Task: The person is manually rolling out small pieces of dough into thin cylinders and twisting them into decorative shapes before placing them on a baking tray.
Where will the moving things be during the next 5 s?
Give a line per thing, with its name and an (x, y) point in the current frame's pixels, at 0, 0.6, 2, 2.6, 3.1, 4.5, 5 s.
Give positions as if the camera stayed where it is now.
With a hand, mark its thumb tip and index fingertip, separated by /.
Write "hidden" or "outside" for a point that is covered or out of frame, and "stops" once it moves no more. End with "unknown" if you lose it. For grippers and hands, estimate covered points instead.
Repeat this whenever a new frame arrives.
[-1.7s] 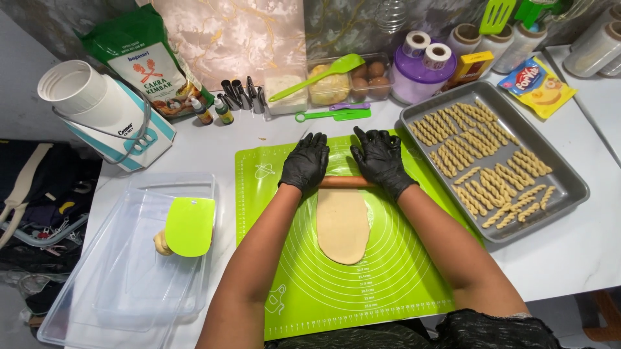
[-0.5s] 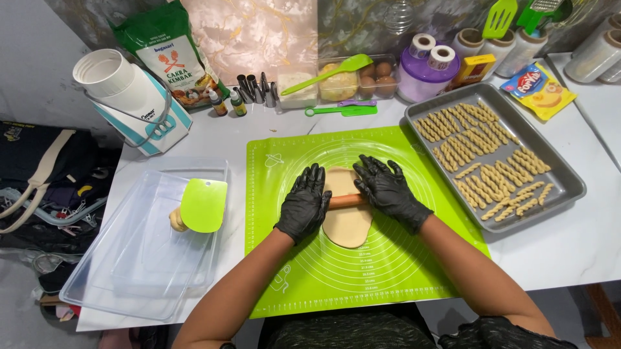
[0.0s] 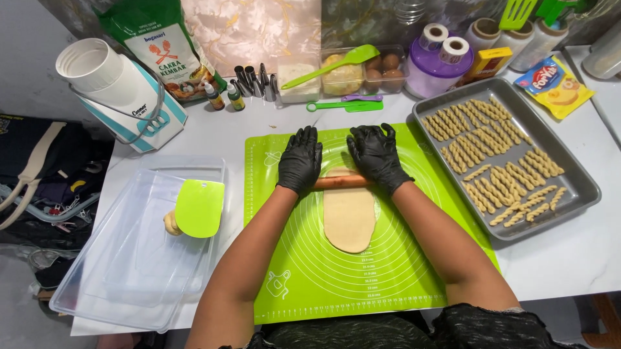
wooden rolling pin: (341, 182) (341, 207) (417, 208) (428, 202) (386, 207) (342, 201) (348, 230)
flat oval dough sheet: (348, 211) (348, 211) (351, 219) (377, 204) (350, 216) (348, 239) (348, 239)
left hand: (321, 146)/(315, 129) (328, 192)/(320, 169) (348, 184)/(347, 177) (376, 164)/(372, 157) (350, 276)/(357, 260) (327, 183)/(315, 156) (334, 235)/(330, 205)
right hand: (348, 142)/(353, 133) (349, 187)/(355, 164) (424, 225)/(430, 207) (432, 223)/(441, 205) (411, 218)/(407, 201) (348, 182)/(351, 157) (359, 225)/(359, 196)

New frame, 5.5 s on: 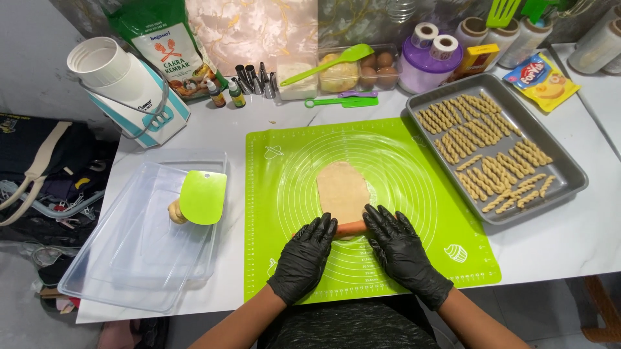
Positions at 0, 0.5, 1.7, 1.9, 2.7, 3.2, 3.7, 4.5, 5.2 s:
wooden rolling pin: (350, 229) (353, 242) (243, 231) stops
green plastic dough scraper: (203, 197) (203, 197) (208, 188) (274, 175) (363, 183) (378, 173) (367, 174) (352, 162) (365, 229)
left hand: (323, 249)/(334, 222) (321, 258)/(340, 246) (204, 211)/(201, 188) (255, 211)/(272, 181) (342, 170)/(344, 159) (342, 168)/(347, 152) (333, 176)/(336, 157) (354, 200)/(345, 168) (351, 200)/(344, 166)
right hand: (374, 240)/(365, 215) (375, 243)/(367, 230) (301, 240)/(291, 228) (315, 218)/(303, 197) (363, 219)/(404, 143) (385, 176)/(385, 155) (370, 176)/(368, 152) (356, 159)/(353, 135) (368, 242)/(368, 214)

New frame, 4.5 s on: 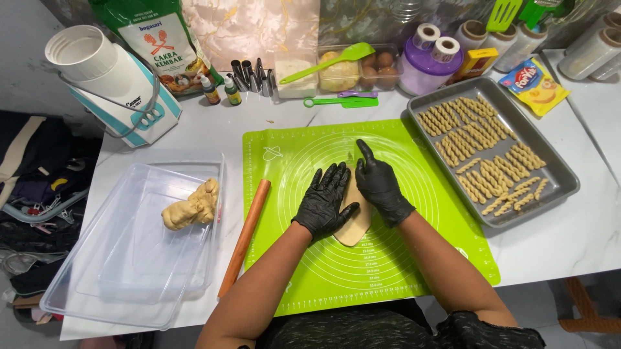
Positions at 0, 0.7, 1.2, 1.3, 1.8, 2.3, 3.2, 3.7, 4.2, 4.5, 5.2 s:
green plastic dough scraper: (357, 167) (373, 237) (419, 218) (418, 219) (425, 221) (412, 219) (364, 170) (355, 169) (354, 173) (355, 174) (358, 190)
dough edge trimming: hidden (365, 195) (360, 183) (359, 181) (355, 168) (292, 176) (189, 189) stops
left hand: (359, 206)/(349, 172) (356, 205)/(348, 171) (367, 220)/(381, 211) (367, 217)/(377, 212) (356, 160)/(358, 154) (191, 186)/(194, 175) (352, 192)/(351, 169) stops
right hand: (361, 164)/(358, 139) (374, 250)/(375, 221) (428, 216)/(435, 197) (428, 216)/(436, 199) (434, 218)/(445, 201) (420, 218)/(429, 198) (364, 171)/(367, 153) (356, 172)/(357, 151) (360, 174)/(356, 148) (356, 175)/(359, 156) (365, 193)/(361, 168)

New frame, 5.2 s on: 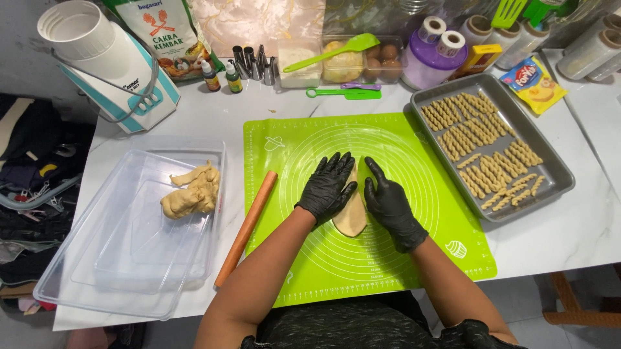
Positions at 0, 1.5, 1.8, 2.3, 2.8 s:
green plastic dough scraper: (364, 179) (370, 221) (401, 236) (435, 217) (441, 215)
thin dough strip: hidden (360, 197) (360, 197) (360, 197) (379, 197)
left hand: (356, 184)/(354, 160) (356, 184)/(353, 158) (356, 184)/(355, 158) (363, 165)/(358, 169) (385, 178)/(391, 172)
right hand: (370, 183)/(367, 157) (369, 237)/(375, 216) (410, 240)/(414, 215) (451, 218)/(454, 198) (461, 217)/(461, 197)

